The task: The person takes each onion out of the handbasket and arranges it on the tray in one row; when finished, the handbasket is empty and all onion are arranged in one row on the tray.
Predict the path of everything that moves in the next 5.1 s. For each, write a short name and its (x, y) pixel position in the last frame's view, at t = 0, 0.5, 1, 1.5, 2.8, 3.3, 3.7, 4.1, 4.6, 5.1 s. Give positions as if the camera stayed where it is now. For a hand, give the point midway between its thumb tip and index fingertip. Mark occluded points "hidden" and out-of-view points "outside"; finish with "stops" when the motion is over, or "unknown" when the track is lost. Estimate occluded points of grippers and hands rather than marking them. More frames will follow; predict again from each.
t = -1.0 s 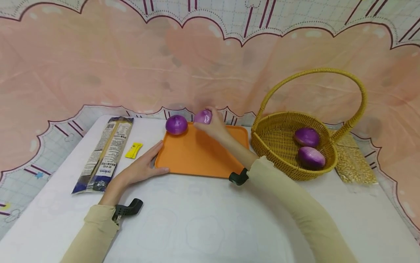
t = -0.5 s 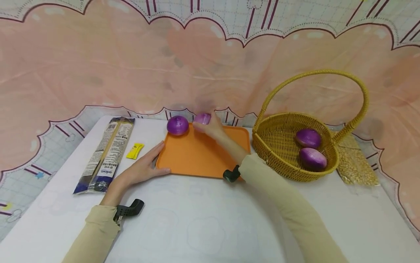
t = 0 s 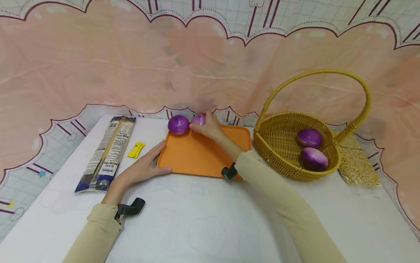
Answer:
right hand: (192, 119) (192, 121) (191, 123) (192, 123) (195, 122) (198, 118) (213, 116) (226, 129) (243, 143) (252, 147)

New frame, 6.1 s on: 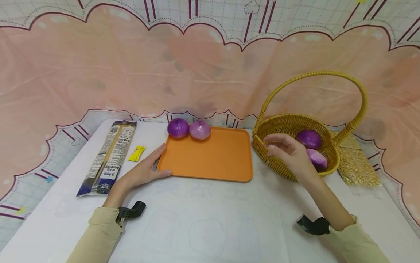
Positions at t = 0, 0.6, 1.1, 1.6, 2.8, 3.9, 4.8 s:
right hand: (264, 143) (283, 135) (287, 134) (289, 132) (298, 124) (296, 119) (293, 119)

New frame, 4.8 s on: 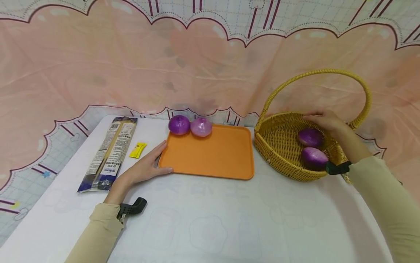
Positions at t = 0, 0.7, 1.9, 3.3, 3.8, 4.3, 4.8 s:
dark purple onion: (310, 137) (310, 137) (306, 141) (300, 129) (292, 120) (287, 125) (279, 138)
right hand: (296, 117) (298, 121) (291, 131) (285, 121) (282, 107) (276, 112) (266, 125)

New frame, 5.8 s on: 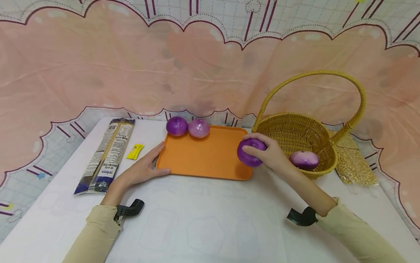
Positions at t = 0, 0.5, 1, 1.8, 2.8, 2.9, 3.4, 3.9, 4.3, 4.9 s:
dark purple onion: (251, 152) (244, 150) (239, 146) (234, 141) (230, 136) (230, 136) (227, 135) (227, 130) stops
right hand: (239, 143) (232, 141) (228, 136) (226, 131) (223, 131) (223, 130) (220, 128) (220, 124) stops

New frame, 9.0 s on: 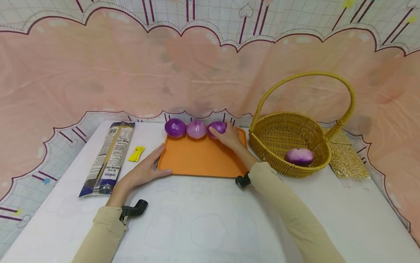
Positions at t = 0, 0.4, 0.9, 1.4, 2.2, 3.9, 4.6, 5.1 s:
right hand: (213, 126) (213, 126) (213, 127) (219, 124) (237, 151) (281, 138) (282, 122) (281, 131)

